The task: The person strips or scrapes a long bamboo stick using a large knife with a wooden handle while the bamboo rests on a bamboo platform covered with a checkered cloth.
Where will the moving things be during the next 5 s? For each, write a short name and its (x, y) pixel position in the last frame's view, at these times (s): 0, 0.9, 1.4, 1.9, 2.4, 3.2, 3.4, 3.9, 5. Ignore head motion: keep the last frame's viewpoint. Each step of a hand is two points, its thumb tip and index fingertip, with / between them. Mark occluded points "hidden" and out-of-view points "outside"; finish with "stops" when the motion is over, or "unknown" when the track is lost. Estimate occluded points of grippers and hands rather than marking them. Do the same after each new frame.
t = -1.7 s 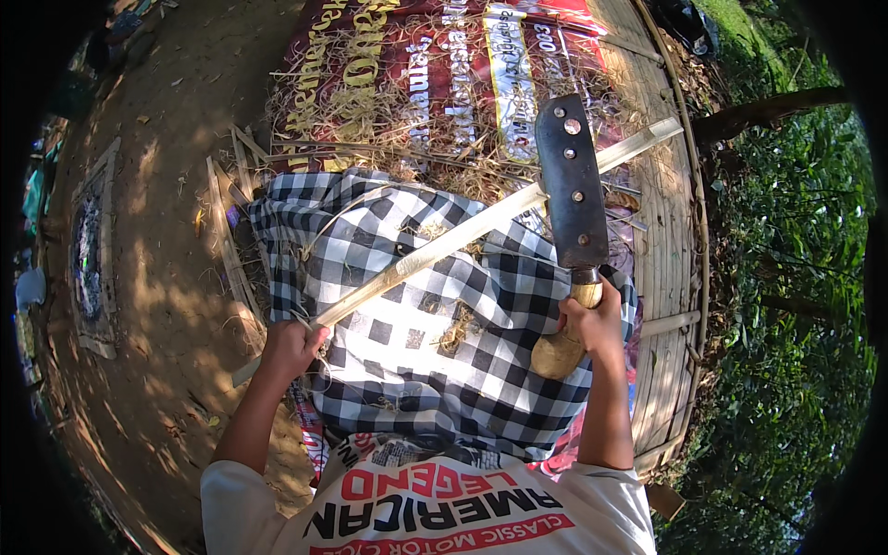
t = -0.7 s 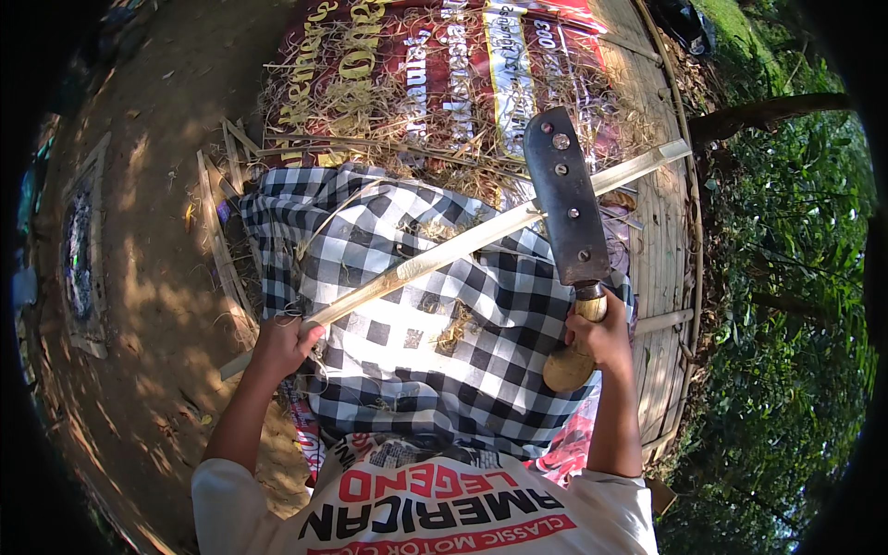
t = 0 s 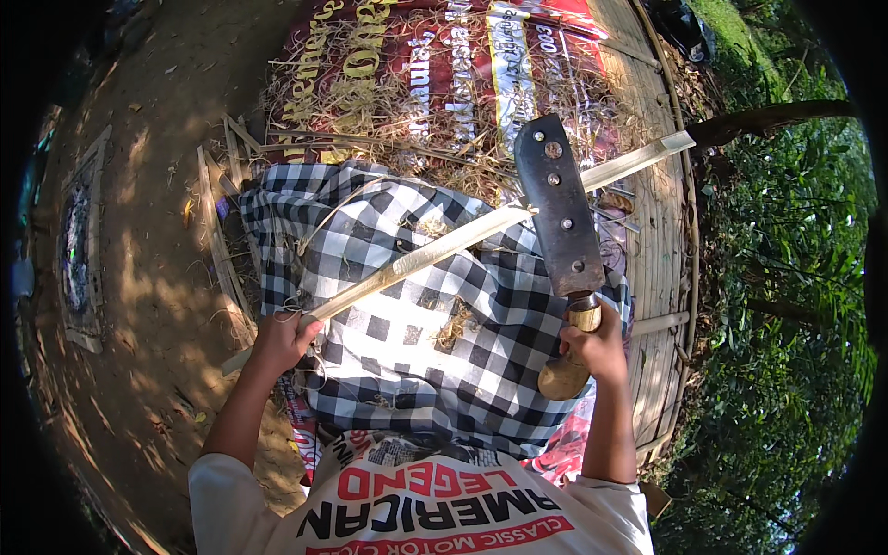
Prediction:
large knife with wooden handle: (570, 253) (588, 242) (495, 284) (543, 262) (555, 250) (508, 265) (517, 262) (470, 276) (512, 274)
long flat bamboo strip: (465, 237) (464, 226) (441, 248) (451, 237) (452, 230) (451, 234) (453, 234) (425, 252) (442, 229)
right hand: (566, 327)/(572, 312) (558, 327)/(566, 307) (514, 358)/(516, 326) (537, 339)/(542, 311) (530, 333)/(536, 304) (506, 347)/(510, 318) (507, 342)/(510, 313) (487, 347)/(486, 317) (504, 355)/(508, 322)

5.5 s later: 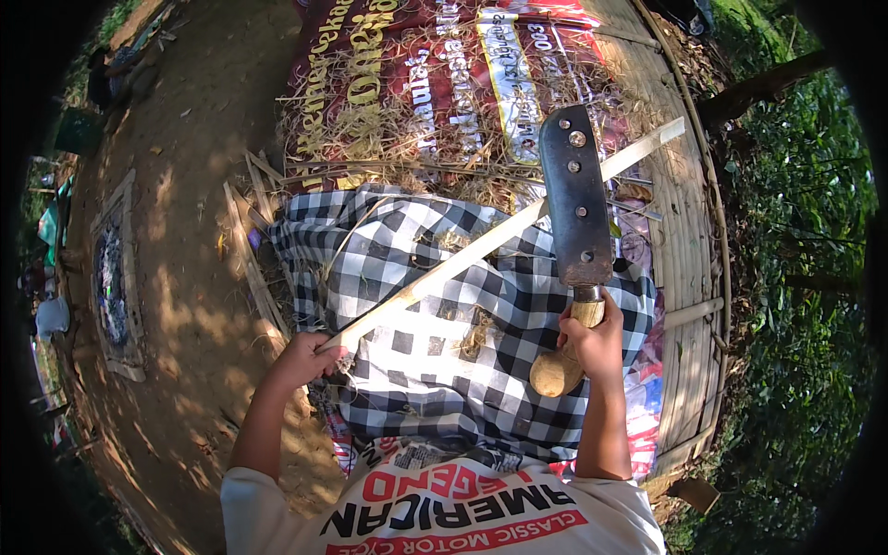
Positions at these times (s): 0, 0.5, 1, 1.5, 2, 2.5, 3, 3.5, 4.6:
large knife with wooden handle: (583, 244) (587, 220) (599, 213) (567, 224) (550, 243) (522, 251) (476, 282) (404, 334) (612, 282)
long flat bamboo strip: (480, 247) (476, 255) (490, 249) (480, 254) (476, 253) (466, 260) (493, 234) (468, 225) (442, 81)
left hand: (344, 348)/(336, 360) (345, 347)/(337, 357) (348, 348)/(336, 358) (344, 348)/(331, 363) (348, 347)/(334, 364) (351, 345)/(336, 358) (352, 344)/(336, 359) (347, 339)/(332, 357) (319, 239)/(313, 249)
right hand: (567, 318)/(572, 297) (580, 291)/(585, 268) (582, 294)/(584, 270) (581, 298)/(580, 278) (556, 317)/(557, 294) (542, 324)/(541, 302) (497, 349)/(500, 321) (455, 391)/(452, 363) (577, 346)/(585, 327)

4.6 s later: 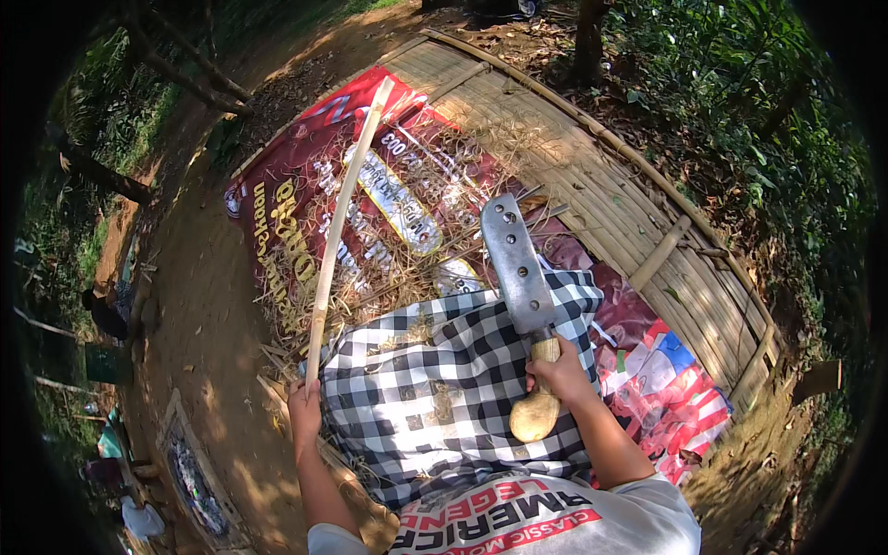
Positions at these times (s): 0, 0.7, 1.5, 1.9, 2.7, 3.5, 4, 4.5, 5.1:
large knife with wooden handle: (527, 297) (541, 288) (468, 296) (469, 302) (425, 326) (432, 330) (424, 350) (460, 275) (455, 287)
long flat bamboo strip: (333, 239) (421, 314) (434, 326) (424, 324) (413, 340) (407, 340) (421, 303) (412, 324) (417, 324)
left hand: (314, 384)/(317, 393) (360, 416)/(356, 426) (364, 422)/(361, 431) (361, 422)/(359, 432) (363, 420)/(360, 430) (364, 421)/(362, 427) (363, 427)/(360, 432) (360, 428)/(354, 448) (363, 429)/(357, 446)
right hand: (528, 365)/(532, 345) (529, 358)/(537, 342) (494, 355)/(495, 336) (491, 362)/(490, 338) (464, 375)/(461, 355) (462, 388)/(457, 367) (465, 399)/(461, 379) (474, 333)/(477, 314) (481, 339)/(479, 318)

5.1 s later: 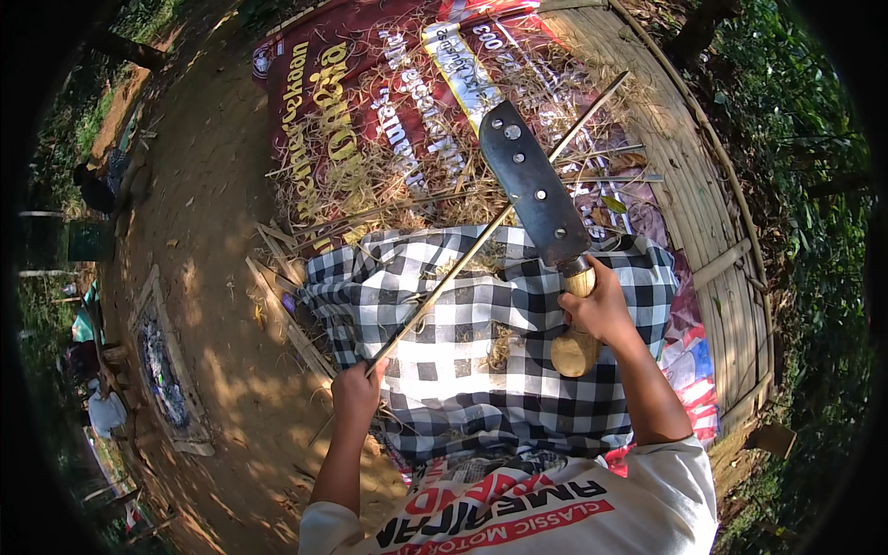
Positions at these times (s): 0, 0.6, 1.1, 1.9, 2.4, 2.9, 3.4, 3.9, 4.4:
large knife with wooden handle: (552, 223) (518, 238) (517, 261) (486, 286) (470, 293) (438, 322) (507, 254) (584, 245) (628, 247)
long flat bamboo strip: (476, 247) (474, 248) (471, 263) (468, 259) (477, 248) (472, 261) (470, 260) (491, 236) (503, 231)
right hand: (567, 293)/(569, 268) (540, 305)/(542, 279) (538, 325)/(538, 298) (516, 344)/(517, 318) (501, 354)/(501, 327) (484, 371)/(478, 348) (510, 331)/(511, 305) (573, 322)/(579, 303) (604, 305)/(606, 297)

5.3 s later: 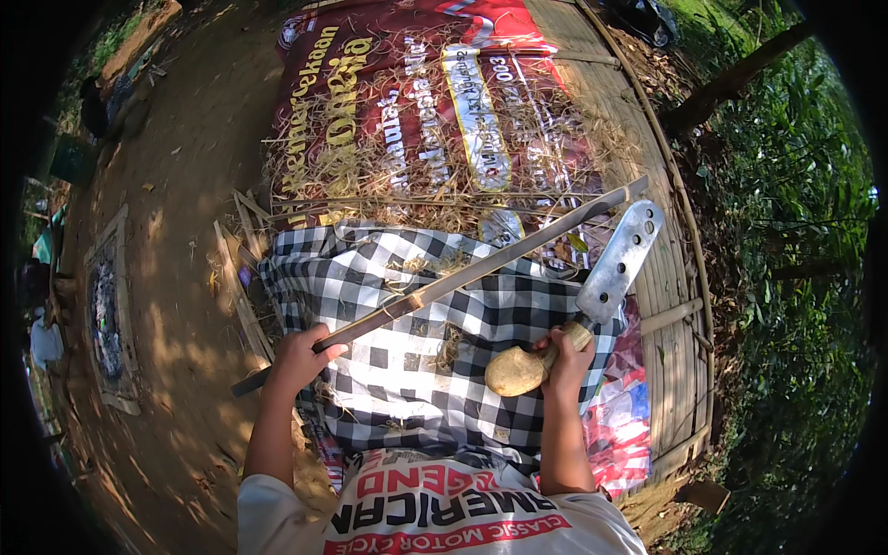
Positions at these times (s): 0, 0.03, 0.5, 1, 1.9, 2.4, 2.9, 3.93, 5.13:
large knife with wooden handle: (604, 289) (604, 287) (606, 230) (591, 253) (526, 261) (533, 262) (552, 267) (517, 285) (523, 296)
long flat bamboo strip: (465, 276) (465, 276) (466, 280) (462, 287) (458, 282) (454, 283) (459, 272) (443, 273) (448, 271)
right hand: (556, 330)/(566, 324) (556, 330)/(567, 324) (589, 297)/(600, 280) (571, 317)/(582, 299) (532, 327)/(539, 308) (530, 332)/(536, 313) (527, 344)/(536, 322) (513, 357)/(519, 331) (516, 367)/(525, 348)

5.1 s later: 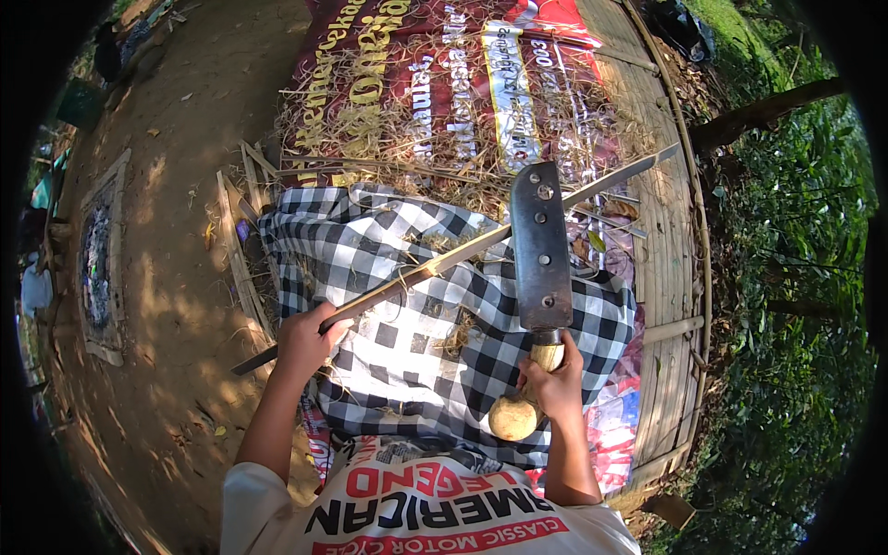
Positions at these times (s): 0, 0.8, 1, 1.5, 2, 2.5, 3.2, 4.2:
large knife with wooden handle: (542, 289) (581, 263) (550, 263) (454, 282) (532, 229) (558, 222) (581, 195) (691, 178)
long flat bamboo strip: (465, 251) (473, 234) (467, 236) (470, 232) (467, 238) (461, 237) (466, 237) (488, 229)
left hand: (345, 324)/(331, 318) (328, 336)/(328, 342) (328, 338)/(322, 351) (331, 329)/(318, 346) (332, 330)/(317, 339) (325, 334)/(319, 336) (330, 332)/(317, 335) (335, 330)/(324, 332)
right hand: (526, 361)/(537, 342) (562, 339)/(581, 311) (545, 348)/(566, 309) (506, 349)/(514, 308) (582, 283)/(588, 267) (603, 269)/(607, 256) (621, 247)/(623, 234) (695, 235)/(700, 233)

